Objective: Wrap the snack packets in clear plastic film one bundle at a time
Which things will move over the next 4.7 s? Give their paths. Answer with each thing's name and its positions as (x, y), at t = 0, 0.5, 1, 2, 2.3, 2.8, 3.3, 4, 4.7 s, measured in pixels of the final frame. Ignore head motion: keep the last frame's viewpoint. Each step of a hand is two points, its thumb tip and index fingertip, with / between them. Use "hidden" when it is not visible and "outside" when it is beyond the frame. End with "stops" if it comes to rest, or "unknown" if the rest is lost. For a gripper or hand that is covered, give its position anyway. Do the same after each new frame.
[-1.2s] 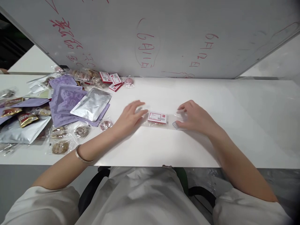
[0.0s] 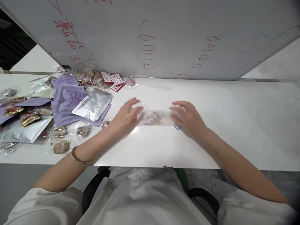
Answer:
snack packet with red and white label: (154, 117) (154, 118) (151, 119) (156, 118) (155, 120) (154, 114) (155, 117) (156, 121) (163, 126)
clear plastic film sheet: (164, 116) (164, 117) (160, 115) (161, 116) (160, 118) (159, 116) (159, 118) (158, 122) (165, 126)
left hand: (137, 116)/(142, 111) (140, 114)/(140, 117) (139, 122)/(145, 117) (142, 119)/(146, 115) (144, 128)/(147, 117) (141, 115)/(146, 111) (143, 116)/(146, 108) (151, 125)/(156, 114) (148, 122)/(154, 117)
right hand: (173, 115)/(169, 110) (170, 114)/(169, 117) (169, 133)/(162, 119) (172, 116)/(169, 115) (170, 124)/(163, 117) (170, 116)/(167, 112) (169, 118)/(162, 112) (164, 130)/(155, 116) (184, 129)/(170, 124)

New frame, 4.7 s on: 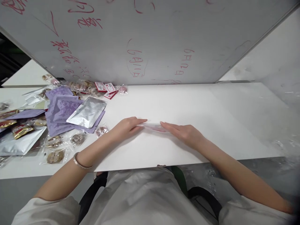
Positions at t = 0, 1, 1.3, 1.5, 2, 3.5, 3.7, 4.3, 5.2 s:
snack packet with red and white label: (155, 128) (226, 77) hidden hidden hidden hidden hidden hidden hidden
clear plastic film sheet: (156, 128) (226, 77) hidden hidden hidden hidden hidden hidden hidden
clear plastic film sheet: hidden hidden hidden (225, 97) (150, 116) (142, 123) (142, 123) (142, 123) (144, 119)
round pink wrapped snack: (102, 131) (102, 131) (102, 131) (102, 131) (102, 131) (140, 123) (147, 125) (157, 129) (153, 129)
round brown wrapped snack: (78, 138) (78, 138) (78, 138) (78, 138) (78, 138) (78, 138) hidden hidden (141, 129)
left hand: (140, 125)/(146, 120) (139, 114)/(142, 116) (140, 114)/(142, 118) (140, 117)/(143, 120) (128, 112)/(131, 108) (139, 130)/(137, 120) (102, 131)/(92, 129) (93, 137)/(90, 140) (141, 149)/(147, 129)
right hand: (173, 129)/(161, 125) (225, 75)/(228, 76) unknown

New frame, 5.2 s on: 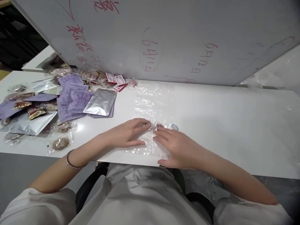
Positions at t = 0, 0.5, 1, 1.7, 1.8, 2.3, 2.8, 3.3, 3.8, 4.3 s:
clear plastic film sheet: (152, 116) (153, 112) (151, 108) (150, 109) (149, 109) (149, 113) (152, 118) (152, 123) (155, 121) (255, 87)
round pink wrapped snack: (159, 128) (160, 127) (158, 125) (159, 124) (158, 124) (157, 124) (157, 122) (157, 124) hidden hidden
left hand: (144, 146)/(153, 126) (140, 148)/(152, 128) (146, 121)/(152, 115) (147, 125)/(151, 122) (148, 131)/(151, 123) (145, 125)/(147, 122) (144, 124)/(147, 119) (142, 121)/(145, 119) (144, 128)/(149, 118) (146, 126)/(148, 113)
right hand: (160, 157)/(154, 139) (161, 136)/(157, 137) (161, 121)/(162, 118) (158, 123)/(158, 120) (157, 126)/(156, 124) (158, 122)/(159, 121) (157, 124)/(162, 115) (161, 118)/(161, 116) (174, 125)/(160, 121) (248, 106)/(254, 95)

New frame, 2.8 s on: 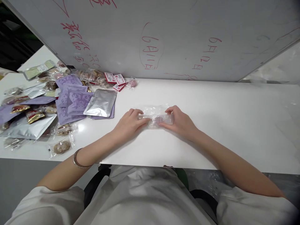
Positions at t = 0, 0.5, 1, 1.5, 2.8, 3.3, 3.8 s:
clear plastic film sheet: (155, 117) (155, 123) (158, 121) (260, 82) (259, 82) (259, 82) hidden
large clear plastic film sheet: hidden hidden hidden hidden (192, 88) (156, 109) (154, 101)
left hand: (146, 125)/(150, 119) (145, 122)/(148, 119) (146, 128)/(151, 118) (148, 126)/(150, 113) (152, 127)/(154, 112) (149, 122)/(149, 121) (123, 101)/(125, 98)
right hand: (160, 124)/(164, 114) (163, 118)/(163, 115) (177, 124)/(163, 120) (252, 102)/(258, 91) (200, 98)/(207, 98) (161, 118)/(161, 110) (211, 90)/(206, 94)

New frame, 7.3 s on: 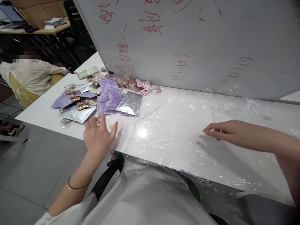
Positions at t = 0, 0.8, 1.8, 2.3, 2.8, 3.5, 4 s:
silver foil pouch with green front: (81, 114) (81, 114) (87, 110) (90, 109) (186, 125) (188, 128) (188, 128)
large clear plastic film sheet: (183, 128) (181, 125) (183, 130) (183, 130) (183, 130) (180, 125) (184, 118)
left hand: (118, 123)/(105, 115) (116, 123)/(113, 118) unknown
right hand: (205, 131)/(206, 126) (180, 125)/(183, 113) (190, 121)/(186, 110) (189, 121)/(184, 112) (196, 117)/(189, 109) (199, 162)/(192, 161) (212, 163)/(202, 152)

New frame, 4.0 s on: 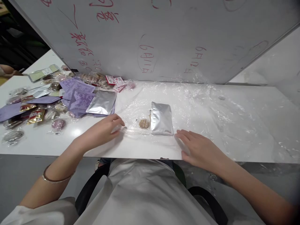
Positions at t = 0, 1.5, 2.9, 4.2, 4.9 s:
round golden wrapped snack: (144, 124) (138, 124) (141, 107) hidden hidden
round golden wrapped snack: hidden hidden (153, 115) (151, 111) (146, 120)
silver foil pouch with green front: (162, 119) (159, 118) (158, 116) (152, 109) (152, 105)
left hand: (121, 131)/(124, 128) (117, 122)/(120, 125) (125, 104)/(127, 102) (146, 119)/(152, 111) (152, 107)/(154, 102)
right hand: (185, 146)/(176, 139) (186, 124)/(183, 129) (177, 103)/(178, 101) (154, 123)/(157, 103) (156, 114)/(169, 89)

